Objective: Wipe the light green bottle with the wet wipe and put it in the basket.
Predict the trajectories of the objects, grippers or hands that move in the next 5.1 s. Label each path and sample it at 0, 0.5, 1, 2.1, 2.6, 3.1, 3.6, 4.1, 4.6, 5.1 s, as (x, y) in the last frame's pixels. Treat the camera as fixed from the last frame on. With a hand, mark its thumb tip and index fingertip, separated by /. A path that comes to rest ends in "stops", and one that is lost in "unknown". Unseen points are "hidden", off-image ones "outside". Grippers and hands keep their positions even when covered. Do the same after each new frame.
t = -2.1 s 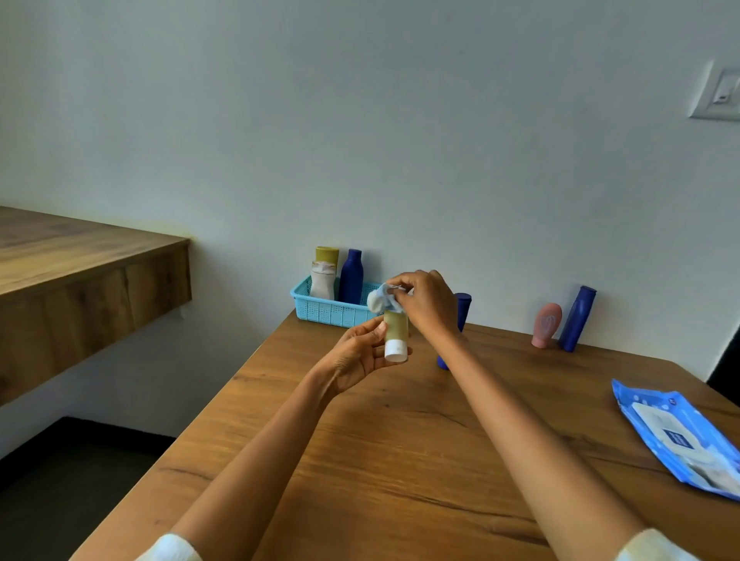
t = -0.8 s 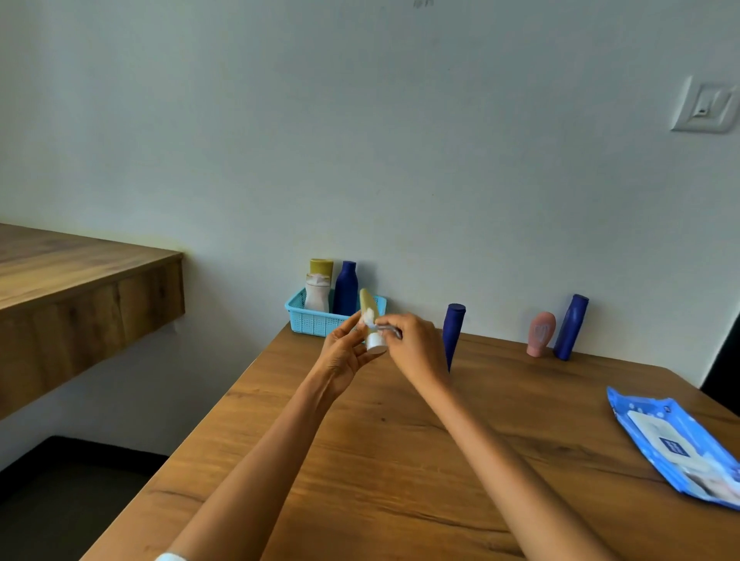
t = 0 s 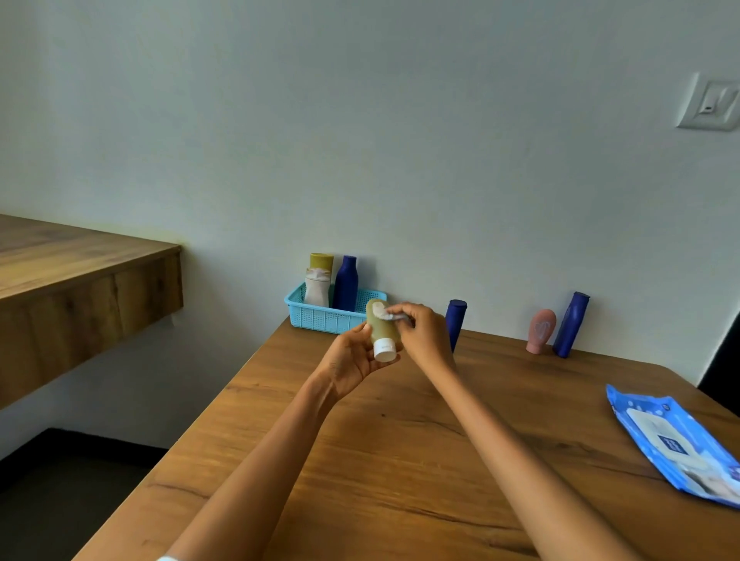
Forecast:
light green bottle: (382, 329) (385, 326) (384, 329) (369, 320) (370, 317) (376, 314) (374, 319) (372, 322) (360, 319) (360, 318)
white wet wipe: (385, 312) (379, 296) (389, 286) (376, 343) (385, 318) (396, 318) (375, 296) (379, 302) (394, 334) (384, 347)
left hand: (374, 328)/(386, 321) (380, 324)/(391, 320) (376, 330)/(382, 322) (362, 338)/(377, 331) (375, 324)/(374, 320) (372, 317)/(380, 322) (372, 320)/(373, 321) (375, 323)/(373, 327) (369, 323)/(348, 320) (370, 322)/(348, 317)
right hand: (399, 317)/(389, 309) (393, 301)/(382, 286) (397, 290)/(400, 276) (391, 334)/(382, 336) (372, 346)/(383, 314) (382, 331)/(394, 320) (387, 302)/(383, 293) (392, 307)/(388, 302) (386, 331)/(384, 339) (383, 340)/(381, 345)

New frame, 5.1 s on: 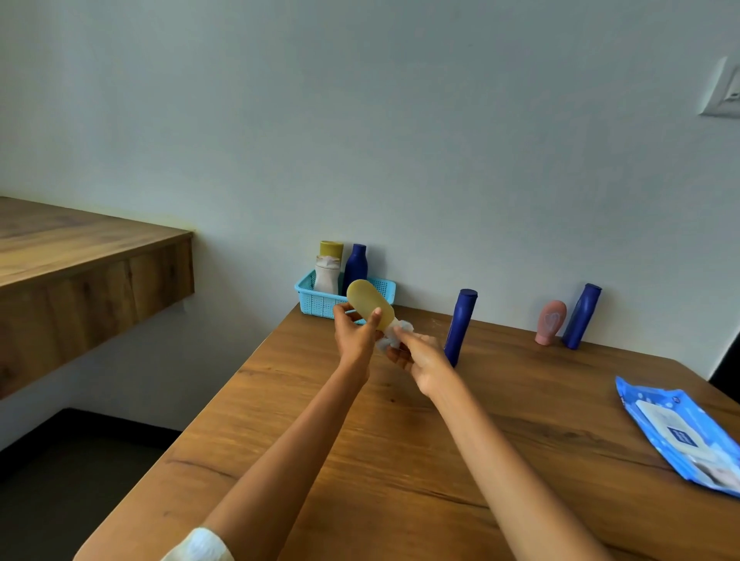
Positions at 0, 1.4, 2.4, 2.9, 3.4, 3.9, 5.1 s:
light green bottle: (371, 305) (385, 316) (375, 306) (369, 308) (374, 315) (374, 274) (354, 283)
white wet wipe: (394, 334) (387, 286) (394, 346) (396, 368) (410, 379) stops
left hand: (381, 309)/(359, 304) (385, 320)/(387, 315) (395, 320)/(364, 301) (389, 318)/(358, 302) (391, 325)/(364, 307) (370, 282)/(358, 264) (347, 252)/(345, 260)
right hand: (393, 327)/(391, 332) (406, 300)/(400, 284) (394, 346)/(393, 346) (405, 357)/(402, 360) (425, 341)/(419, 353) (375, 273)/(380, 268) (359, 287)/(367, 282)

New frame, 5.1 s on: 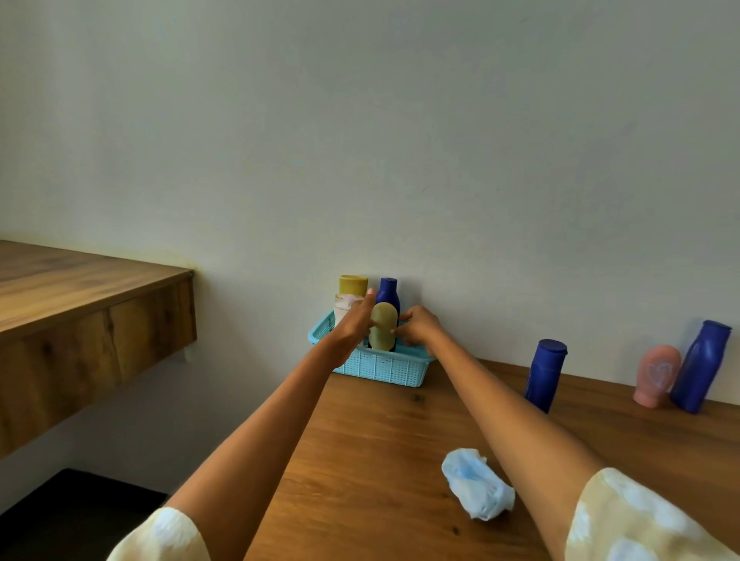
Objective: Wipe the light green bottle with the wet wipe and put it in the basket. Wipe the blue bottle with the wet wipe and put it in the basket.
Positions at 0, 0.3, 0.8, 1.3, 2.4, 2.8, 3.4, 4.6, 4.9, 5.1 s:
dark blue bottle: (542, 382) (542, 382) (542, 382) (534, 394) (449, 454) (439, 474) (408, 454) (432, 425) (448, 399) (450, 381)
white wet wipe: (476, 484) (476, 484) (476, 484) (476, 484) (446, 368) (435, 376) (414, 445) (447, 430) (483, 424) (492, 434)
left hand: (373, 290)/(370, 299) (384, 300)/(388, 306) (538, 415)/(512, 372) (554, 397)/(535, 368) (434, 415)/(454, 395) (427, 435)/(451, 421) (393, 421)/(419, 403) (419, 400)/(433, 382) (428, 374)/(440, 359) (432, 359)/(445, 345)
right hand: (390, 333)/(399, 326) (412, 319)/(418, 317) (589, 389)/(583, 380) (571, 401)/(551, 384) (463, 366)/(453, 330) (459, 377)/(434, 354) (428, 453)/(407, 421) (453, 443)/(445, 407) (492, 429)/(487, 404) (499, 431)/(489, 406)

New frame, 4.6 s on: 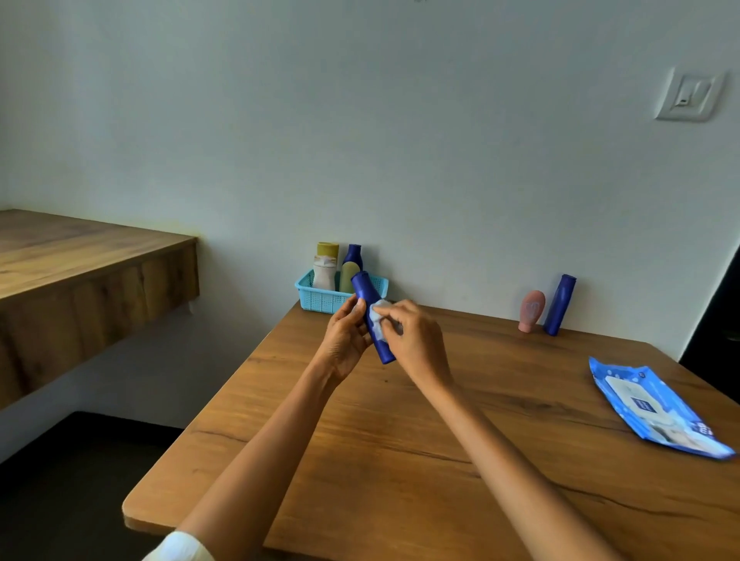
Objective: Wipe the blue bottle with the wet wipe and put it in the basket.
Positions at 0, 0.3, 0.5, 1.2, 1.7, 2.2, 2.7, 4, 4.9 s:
dark blue bottle: (372, 318) (382, 305) (384, 297) (391, 296) (388, 304) (396, 312) (404, 322) (388, 300) (381, 310)
white wet wipe: (379, 318) (400, 317) (406, 324) (402, 326) (412, 330) (396, 295) (400, 280) (414, 342) (394, 333)
left hand: (365, 303)/(374, 295) (370, 290)/(379, 284) (374, 283)/(382, 277) (386, 288)/(386, 279) (380, 290)/(383, 283) (390, 292)/(396, 287) (398, 303)/(407, 299) (387, 299)/(394, 299) (384, 310)/(386, 311)
right hand: (380, 319)/(377, 304) (402, 316)/(401, 304) (407, 318)/(403, 307) (403, 328)/(398, 314) (413, 332)/(410, 317) (399, 292)/(396, 283) (407, 275)/(401, 264) (415, 323)/(407, 326) (397, 341)/(392, 327)

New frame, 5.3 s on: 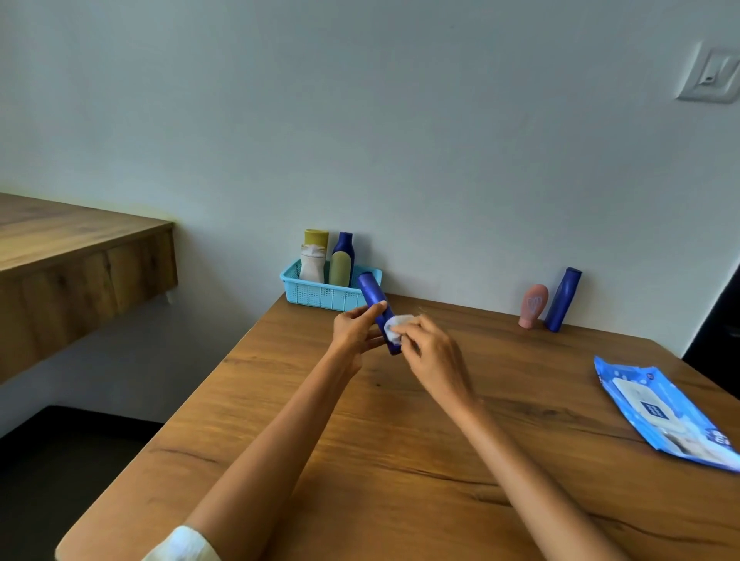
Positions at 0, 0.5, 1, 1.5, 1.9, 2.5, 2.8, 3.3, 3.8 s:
dark blue bottle: (382, 312) (378, 296) (375, 305) (382, 311) (381, 311) (372, 311) (371, 313) (366, 287) (383, 222)
white wet wipe: (398, 329) (402, 317) (387, 326) (399, 323) (401, 324) (380, 326) (377, 308) (369, 291) (395, 217)
left hand: (387, 305)/(381, 310) (372, 289)/(383, 291) (370, 303)/(385, 300) (377, 307)/(388, 302) (377, 307)/(388, 302) (368, 309)/(383, 305) (367, 309)/(380, 306) (364, 281)/(381, 283) (375, 221)/(386, 218)
right hand: (403, 339)/(393, 327) (409, 320)/(403, 304) (393, 339)/(384, 324) (398, 316)/(400, 307) (400, 311)/(402, 311) (383, 325)/(383, 323) (379, 311)/(380, 306) (375, 292)/(377, 285) (400, 213)/(401, 207)

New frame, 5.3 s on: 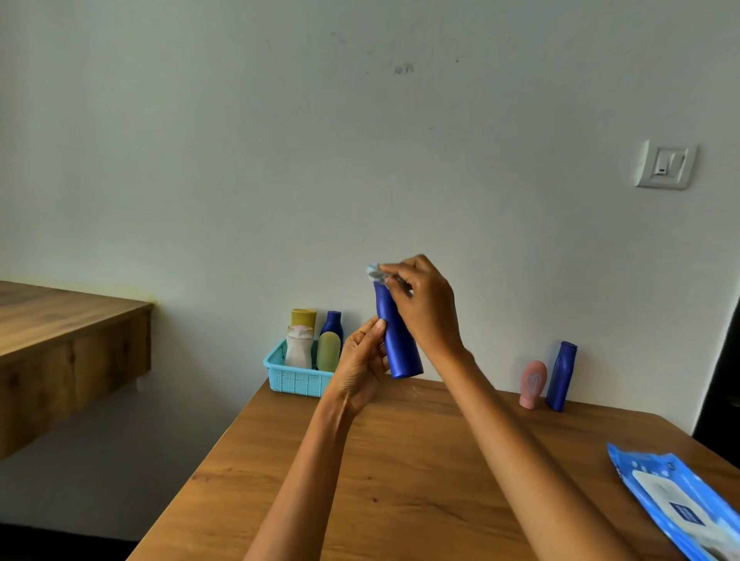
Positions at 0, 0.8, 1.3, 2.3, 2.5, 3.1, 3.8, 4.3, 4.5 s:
dark blue bottle: (395, 330) (387, 330) (373, 321) (388, 326) (378, 326) (384, 332) (388, 342) (378, 354) (378, 358)
white wet wipe: (377, 273) (375, 317) (374, 312) (386, 278) (383, 306) (392, 293) (380, 315) (401, 344) (394, 344)
left hand: (397, 327)/(403, 319) (388, 326)/(391, 317) (368, 315)/(380, 312) (385, 324)/(397, 312) (374, 319)/(383, 312) (380, 330)/(382, 323) (377, 322)/(390, 331) (384, 337)/(374, 343) (383, 340)/(371, 345)
right hand: (389, 275)/(382, 262) (385, 318)/(378, 303) (384, 312)/(373, 305) (393, 276)/(382, 274) (396, 305)/(382, 304) (401, 290)/(391, 285) (399, 318)/(380, 306) (415, 339)/(401, 333) (386, 363)/(384, 336)

